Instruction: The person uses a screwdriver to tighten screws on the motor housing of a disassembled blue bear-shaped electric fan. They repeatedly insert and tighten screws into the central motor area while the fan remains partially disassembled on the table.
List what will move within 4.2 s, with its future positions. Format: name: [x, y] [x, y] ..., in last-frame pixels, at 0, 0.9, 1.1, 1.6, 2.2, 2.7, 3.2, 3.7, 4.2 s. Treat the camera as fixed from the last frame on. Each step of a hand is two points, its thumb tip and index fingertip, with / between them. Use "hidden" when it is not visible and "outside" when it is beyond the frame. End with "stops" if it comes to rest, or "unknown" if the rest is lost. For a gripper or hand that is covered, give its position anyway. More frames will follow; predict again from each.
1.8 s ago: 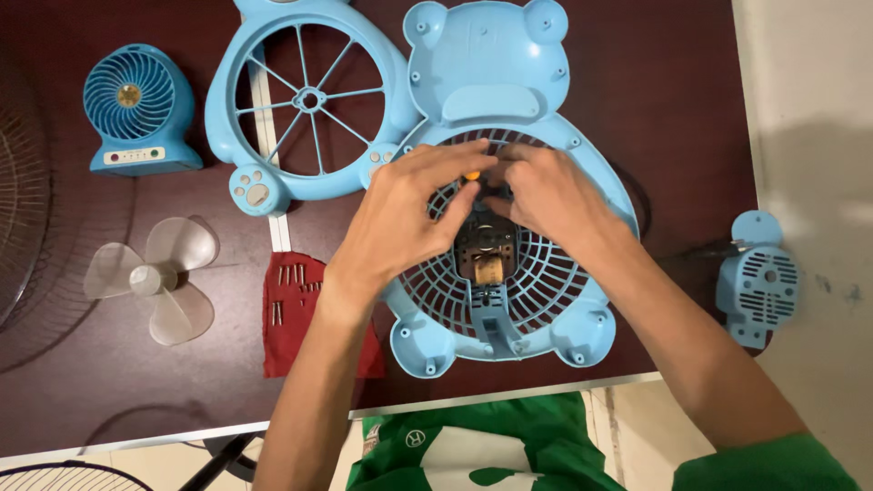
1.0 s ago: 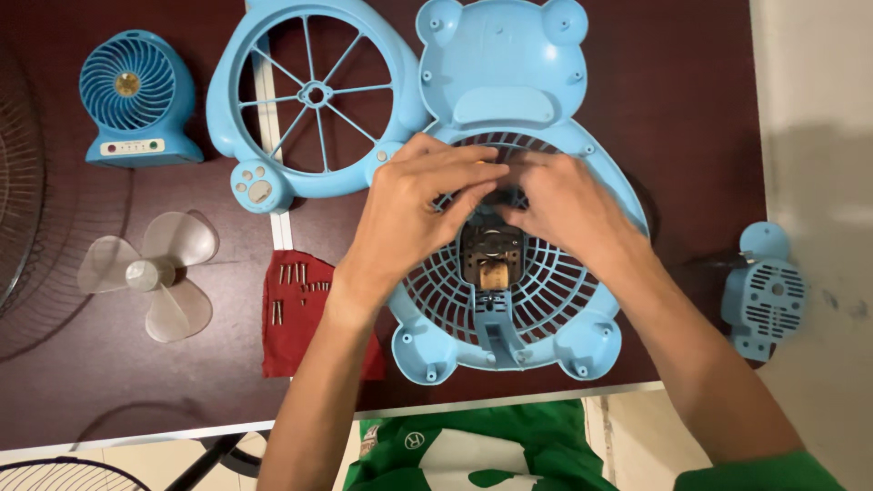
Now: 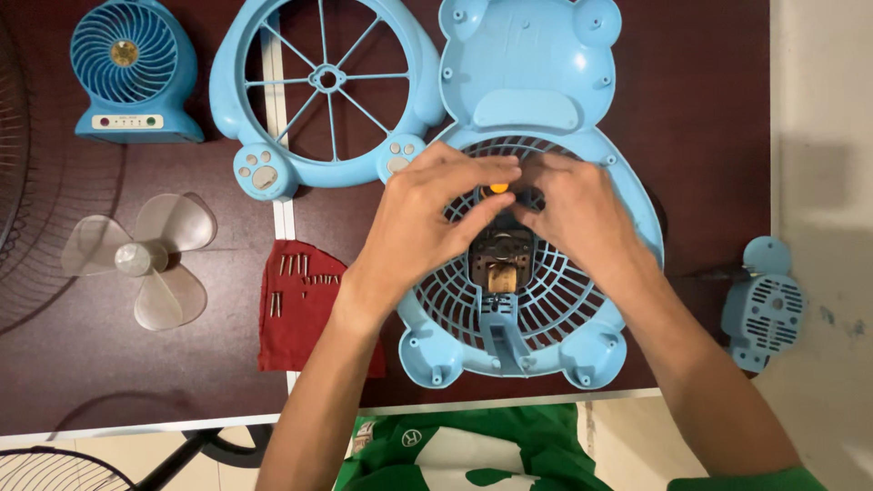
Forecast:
orange and black screwdriver: [499, 191] [505, 195] [504, 194] [496, 190] [506, 171] [506, 180] [511, 181] [501, 182] [477, 246]
left hand: [508, 204]/[515, 168] [513, 203]/[526, 166] [520, 205]/[515, 166] [493, 189]/[501, 156] [517, 191]/[517, 151] [513, 200]/[518, 157] [517, 210]/[522, 167] [509, 208]/[509, 169] [401, 293]/[397, 262]
right hand: [515, 209]/[516, 174] [515, 203]/[513, 177] [518, 206]/[511, 176] [516, 206]/[519, 182] [533, 189]/[512, 173] [517, 197]/[513, 156] [516, 202]/[512, 174] [502, 212]/[516, 177] [461, 261]/[458, 199]

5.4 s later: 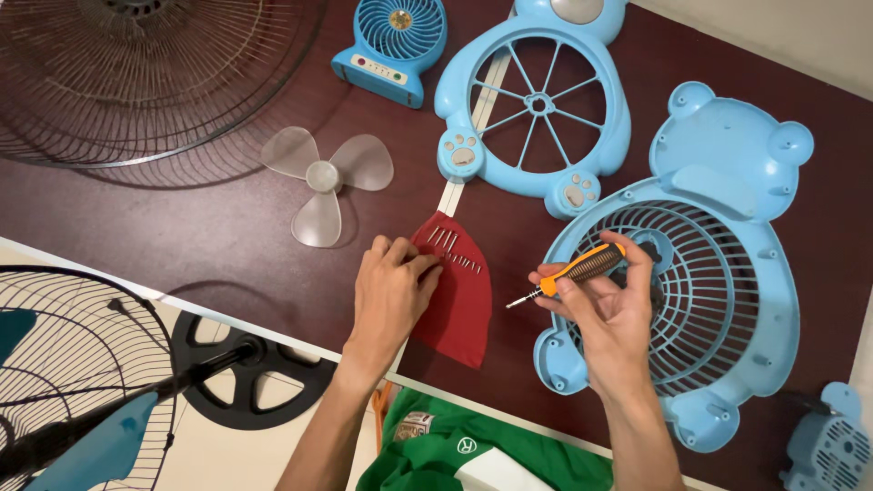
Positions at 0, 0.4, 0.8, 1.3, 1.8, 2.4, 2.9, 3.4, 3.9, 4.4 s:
orange and black screwdriver: [576, 271] [584, 282] [597, 295] [690, 335] [791, 379] [818, 294] [761, 248] [742, 249] [734, 249] [731, 253]
small metal screw: hidden hidden hidden [566, 336] [635, 343] hidden hidden hidden hidden hidden
left hand: [436, 271]/[435, 256] [433, 268]/[432, 260] [433, 272]/[432, 266] [574, 344]/[583, 337] [653, 357]/[658, 347] [722, 293]/[757, 260] [679, 261]/[719, 231] [666, 262]/[700, 227] [661, 263]/[696, 216] [663, 266]/[694, 223]
right hand: [567, 280]/[599, 235] [575, 291]/[612, 243] [586, 306]/[623, 256] [681, 343]/[742, 297] [764, 378]/[858, 357] [790, 304]/[871, 265] [730, 262]/[776, 229] [717, 262]/[751, 231] [712, 264]/[740, 228] [707, 266]/[738, 231]

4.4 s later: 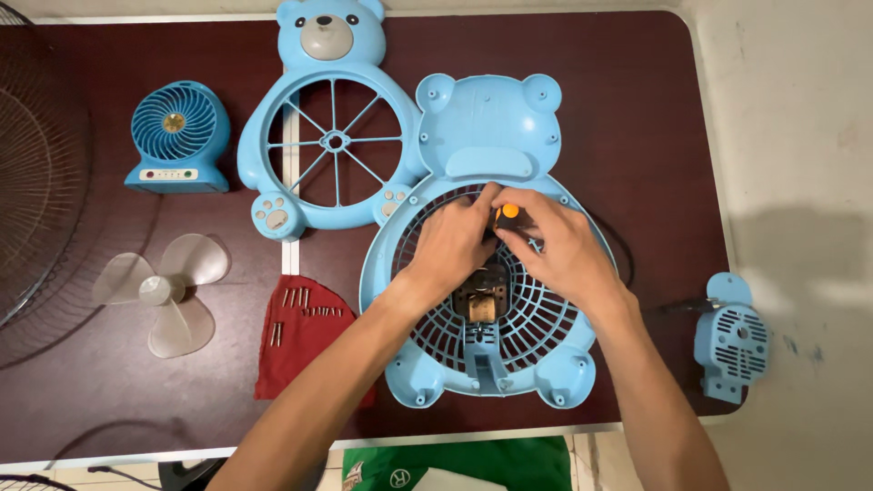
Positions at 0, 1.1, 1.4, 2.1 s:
left hand: [493, 241]/[495, 192] [508, 242]/[515, 216] [503, 242]/[505, 217] [512, 248]/[515, 226]
right hand: [498, 234]/[499, 195] [502, 249]/[492, 186] [492, 243]/[491, 188] [501, 243]/[514, 183]

